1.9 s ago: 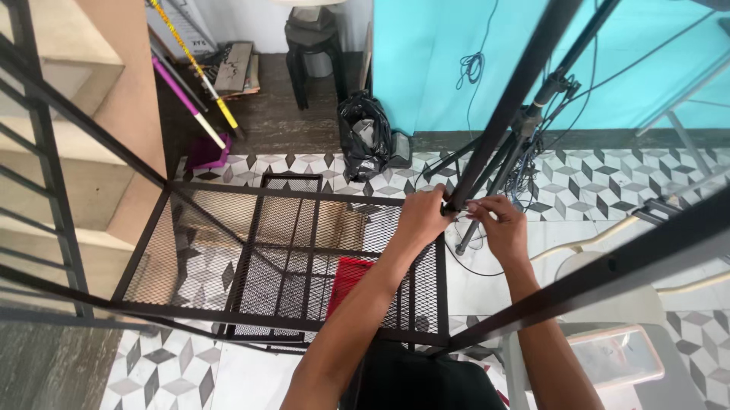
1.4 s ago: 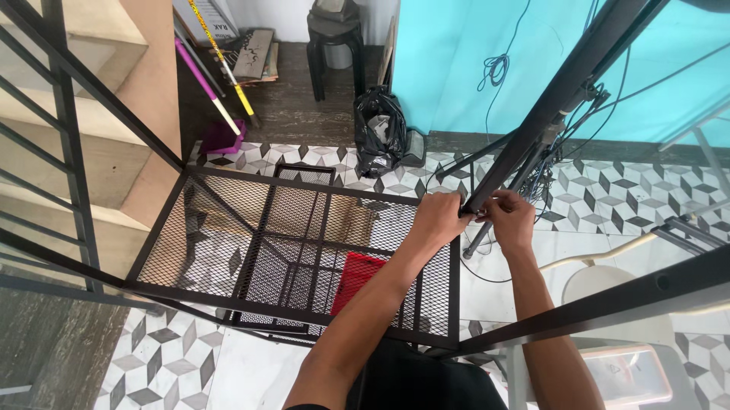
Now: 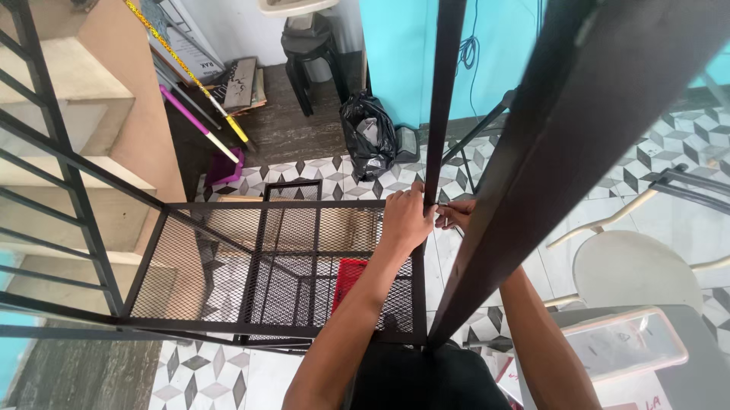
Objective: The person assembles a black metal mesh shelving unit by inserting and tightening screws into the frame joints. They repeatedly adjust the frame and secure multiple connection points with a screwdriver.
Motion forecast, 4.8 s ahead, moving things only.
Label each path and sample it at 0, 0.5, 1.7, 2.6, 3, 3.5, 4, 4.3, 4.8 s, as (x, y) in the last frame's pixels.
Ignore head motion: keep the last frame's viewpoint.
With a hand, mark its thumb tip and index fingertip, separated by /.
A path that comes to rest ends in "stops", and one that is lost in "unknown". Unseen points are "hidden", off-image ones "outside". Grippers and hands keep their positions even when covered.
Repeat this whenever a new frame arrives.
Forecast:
black metal mesh shelving unit: (279, 269) (284, 286) (316, 233) (315, 241) (306, 251) (297, 267) (298, 263) (302, 262) (319, 250)
left hand: (435, 208)/(423, 193) (434, 208)/(424, 202) (436, 206)/(426, 205) (436, 208)/(428, 203) (437, 211)/(428, 206) (435, 214)/(429, 207) (439, 201)/(428, 205) (439, 197)/(430, 201) (445, 162)/(437, 185)
right hand: (442, 211)/(436, 210) (442, 213)/(436, 213) (441, 210)/(440, 203) (448, 202)/(444, 195) (448, 234)/(442, 223) (448, 194)/(441, 186) (450, 215)/(446, 200) (448, 229)/(445, 210) (437, 185)/(437, 184)

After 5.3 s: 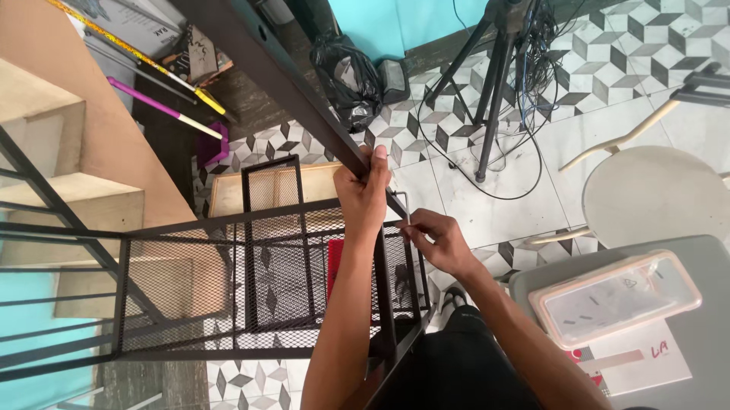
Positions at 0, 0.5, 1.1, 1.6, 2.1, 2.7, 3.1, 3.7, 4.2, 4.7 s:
black metal mesh shelving unit: (253, 285) (255, 287) (258, 287) (261, 284) (265, 278) (269, 279) (269, 277) (270, 274) (266, 273) (264, 285)
small L-shaped hex key: (406, 207) (402, 192) (404, 200) (404, 199) (403, 186) (407, 203) (400, 189) (409, 206) (417, 239) (425, 261)
right hand: (407, 228)/(400, 227) (405, 180)/(407, 182) (406, 208)/(403, 197) (405, 207)/(407, 188) (411, 183)/(400, 174) (408, 210)/(410, 200) (399, 179)/(402, 180) (420, 195)/(418, 193) (425, 233)/(421, 234) (440, 254)/(426, 239)

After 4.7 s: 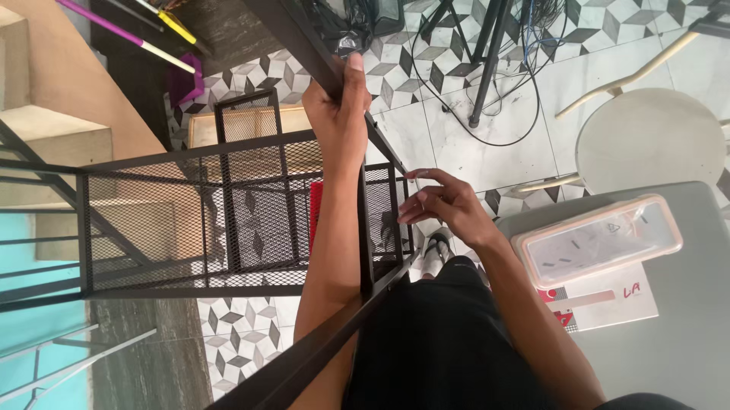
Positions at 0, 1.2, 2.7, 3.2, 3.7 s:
black metal mesh shelving unit: (226, 221) (223, 236) (221, 233) (216, 241) (211, 242)
small L-shaped hex key: (407, 202) (388, 138) (389, 123) (382, 129) (385, 144)
left hand: (355, 60)/(353, 101) (363, 73)/(363, 110) (360, 72)/(364, 108) (355, 68)/(354, 110) (353, 70)/(354, 108)
right hand: (422, 194)/(409, 178) (388, 138)/(395, 136) (399, 129)/(384, 106) (386, 138)/(387, 126) (391, 156)/(380, 143)

